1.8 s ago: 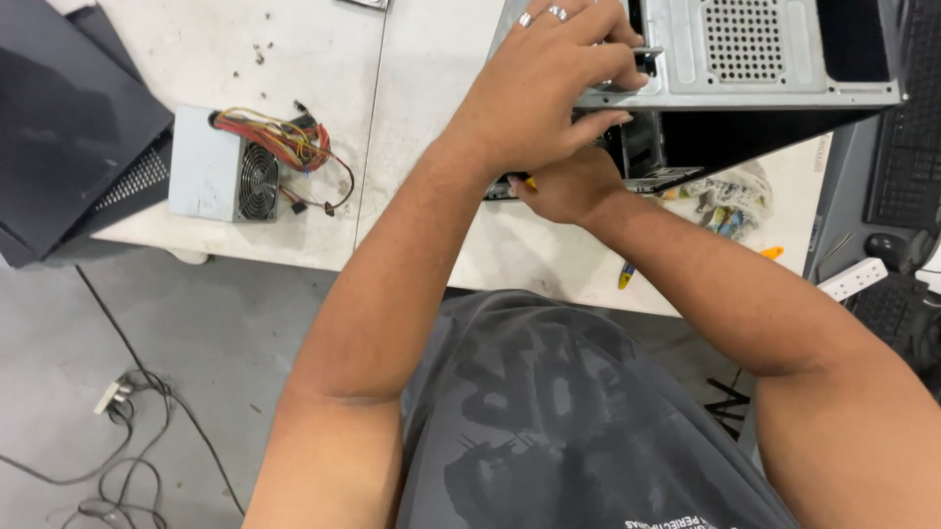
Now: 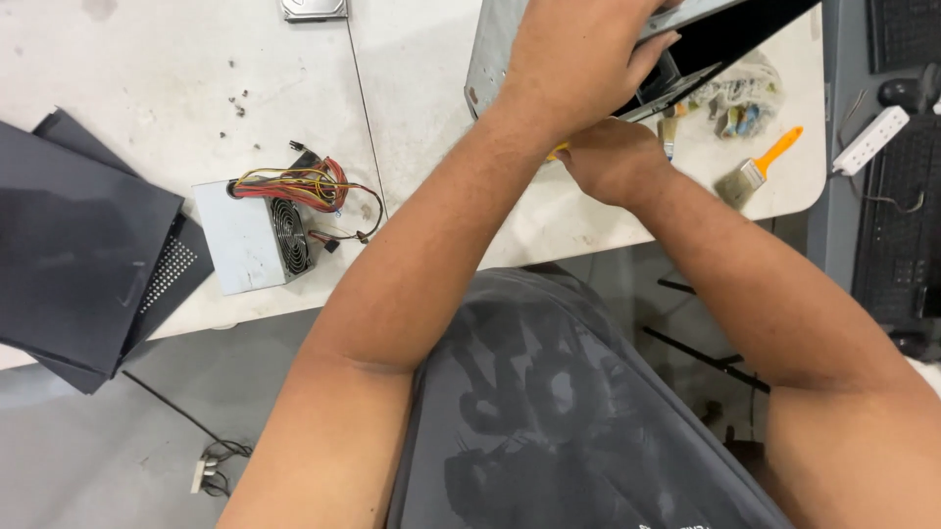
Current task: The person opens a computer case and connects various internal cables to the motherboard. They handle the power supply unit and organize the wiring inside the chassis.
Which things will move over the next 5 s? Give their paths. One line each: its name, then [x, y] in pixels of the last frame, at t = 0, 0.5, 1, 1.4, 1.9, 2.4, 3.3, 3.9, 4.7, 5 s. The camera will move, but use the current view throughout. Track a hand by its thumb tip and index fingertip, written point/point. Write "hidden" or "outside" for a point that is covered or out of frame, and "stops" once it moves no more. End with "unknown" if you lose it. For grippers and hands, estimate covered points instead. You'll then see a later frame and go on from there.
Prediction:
open metal computer case: hidden hidden [667, 38] [700, 22] outside [647, 1] [571, 129] [565, 130] [565, 137] [565, 137]
yellow-handled screwdriver: [559, 150] [554, 150] [552, 142] [562, 151] [575, 162] [718, 182] [710, 143] [682, 121] hidden hidden
bundle of thin case wires with connectors: hidden hidden hidden hidden hidden [667, 113] [667, 113] [533, 188] [518, 201] [504, 202]
right hand: [559, 149]/[576, 155] [553, 138]/[583, 169] [535, 146]/[568, 163] [564, 154]/[568, 137] [561, 166]/[575, 155] [694, 164]/[689, 167] [709, 135]/[706, 127] [541, 209]/[536, 204] [527, 221]/[534, 211] [514, 216]/[520, 202]

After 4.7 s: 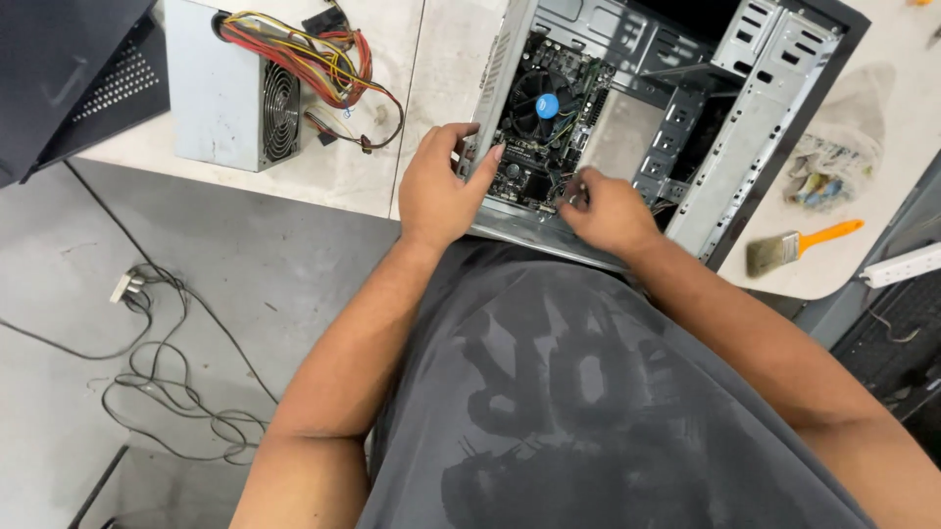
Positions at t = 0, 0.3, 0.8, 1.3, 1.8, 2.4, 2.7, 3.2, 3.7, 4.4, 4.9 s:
bundle of thin case wires with connectors: [566, 195] [548, 185] [548, 193] [528, 205] [496, 201] hidden hidden hidden hidden hidden hidden
right hand: [559, 207]/[571, 197] [546, 193]/[560, 179] [555, 193]/[554, 184] [538, 188]/[536, 193] [515, 202]/[500, 194] [484, 182]/[502, 183] [483, 179]/[500, 188] [488, 181]/[497, 183] [487, 188]/[492, 196] [486, 184]/[492, 185] [482, 186]/[488, 185]

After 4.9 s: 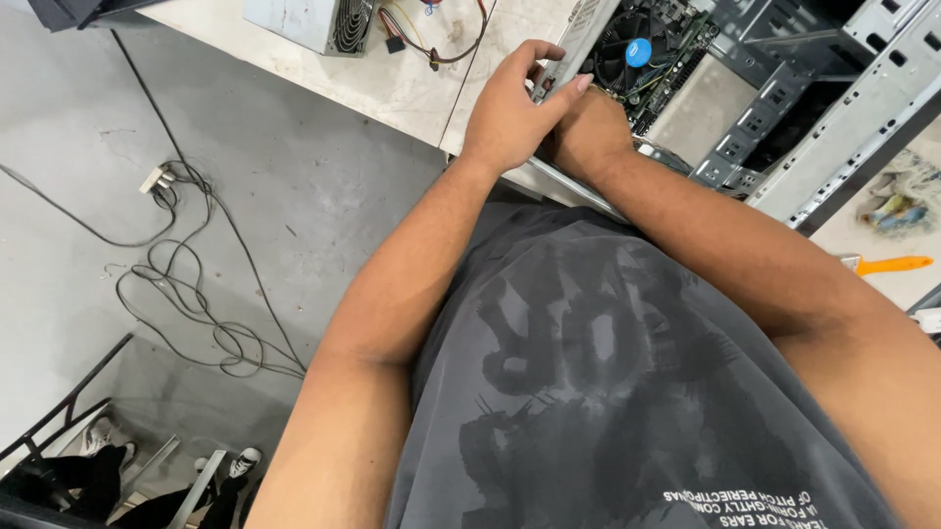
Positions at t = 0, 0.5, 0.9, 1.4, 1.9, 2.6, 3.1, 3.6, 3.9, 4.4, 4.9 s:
bundle of thin case wires with connectors: hidden hidden [615, 148] [579, 126] [577, 140] [611, 121] [617, 133] [616, 134] [607, 129] [619, 142] [605, 138]
left hand: [585, 81]/[564, 61] [589, 82]/[567, 58] [594, 72]/[572, 52] [591, 65]/[559, 46] [590, 67]/[559, 48] [620, 169]/[584, 152] [606, 162]/[573, 166] [608, 160]/[579, 156] [584, 145]/[576, 143] [604, 117]/[605, 109] [605, 112]/[598, 112]
right hand: [550, 122]/[556, 124] [549, 121]/[561, 120] [622, 148]/[611, 136] [603, 122]/[593, 115] [576, 146]/[576, 138] [620, 120]/[617, 121] [621, 124]/[624, 129] [619, 123]/[607, 123] [604, 136]/[592, 120] [614, 135]/[587, 159] [582, 156]/[603, 145]

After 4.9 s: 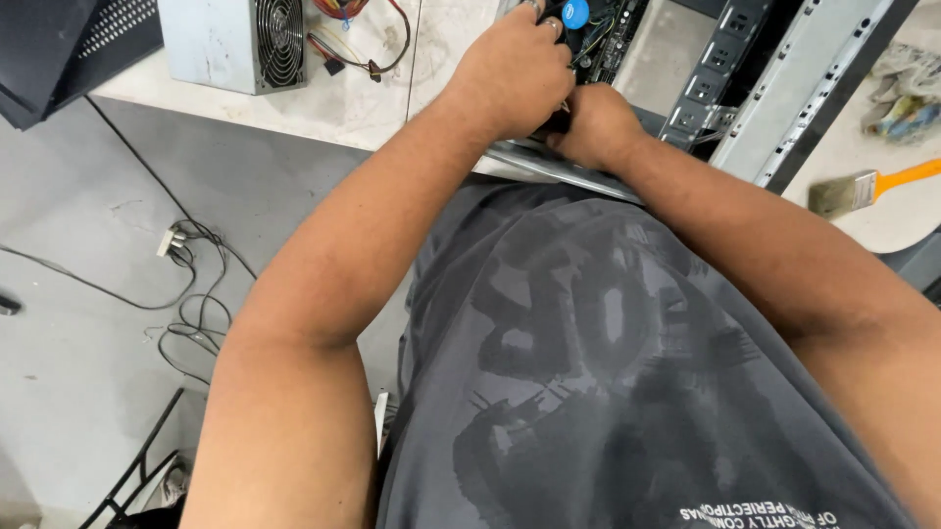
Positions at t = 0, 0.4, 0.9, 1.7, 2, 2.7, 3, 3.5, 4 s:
bundle of thin case wires with connectors: [562, 115] [560, 117] [571, 114] [589, 108] [592, 139] [611, 122] [618, 119] [623, 121] [626, 113]
left hand: [551, 90]/[546, 91] [549, 101]/[543, 95] [544, 96]/[534, 98] [554, 100]/[543, 108] [574, 145]/[570, 141] [604, 129]/[613, 110] [614, 115]/[623, 106] [612, 114]/[624, 105] [619, 109]/[630, 100]
right hand: [545, 137]/[565, 120] [555, 127]/[566, 131] [548, 123]/[562, 128] [590, 114]/[583, 101] [602, 158]/[601, 139] [621, 132]/[619, 121] [629, 132]/[627, 118] [633, 128]/[632, 113] [632, 120]/[638, 110]

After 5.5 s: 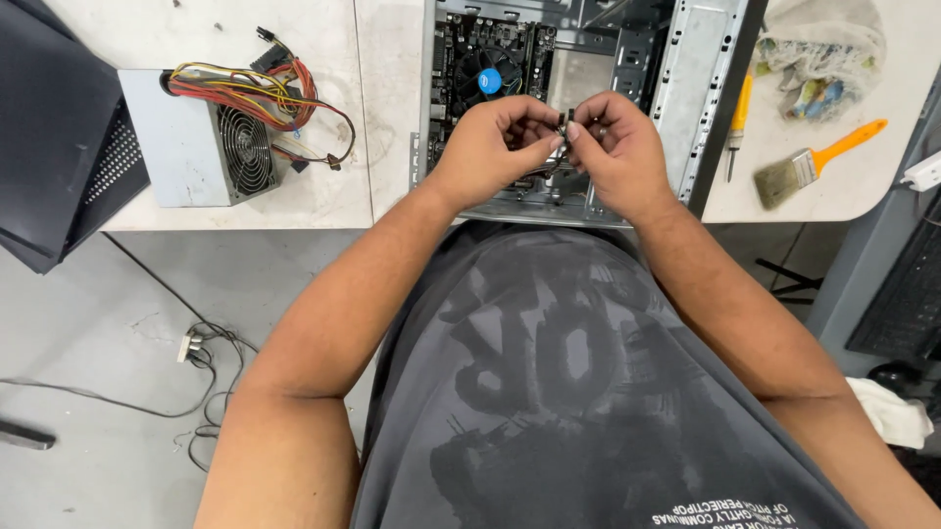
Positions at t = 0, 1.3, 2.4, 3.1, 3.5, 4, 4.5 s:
bundle of thin case wires with connectors: [565, 135] [572, 135] [569, 157] [572, 158] [570, 165] [573, 179] [562, 181]
left hand: [558, 142]/[562, 129] [567, 133]/[568, 140] [559, 158]/[565, 148] [564, 163]/[572, 148] [564, 168]/[572, 145] [572, 174]/[576, 163] [558, 180]/[558, 171]
right hand: [568, 126]/[577, 128] [580, 143]/[585, 133] [575, 154]/[584, 154] [580, 162]/[578, 151] [574, 169]/[576, 162] [572, 184]/[575, 174] [571, 188]/[573, 174]

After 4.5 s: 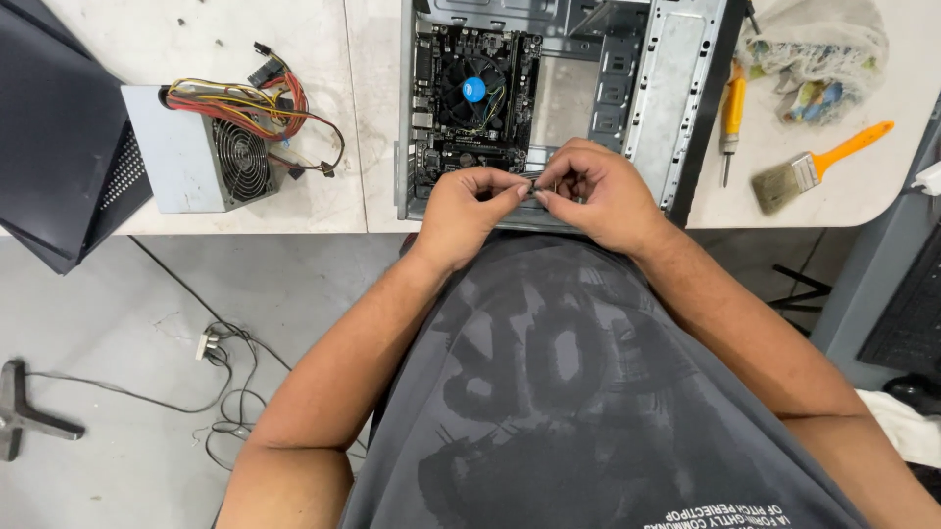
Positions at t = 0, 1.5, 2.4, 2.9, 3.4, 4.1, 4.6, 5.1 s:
left hand: [527, 188]/[529, 180] [534, 179]/[538, 180] [528, 173]/[534, 180] [539, 183]/[539, 175] [538, 187]/[537, 186] [524, 170]/[528, 169] [536, 174]/[539, 176] [522, 165]/[523, 166]
right hand: [541, 196]/[542, 182] [547, 185]/[546, 178] [543, 186]/[543, 186] [543, 188]/[548, 189] [557, 174]/[554, 176] [555, 177]/[552, 158] [540, 197]/[544, 197] [542, 200]/[537, 189]

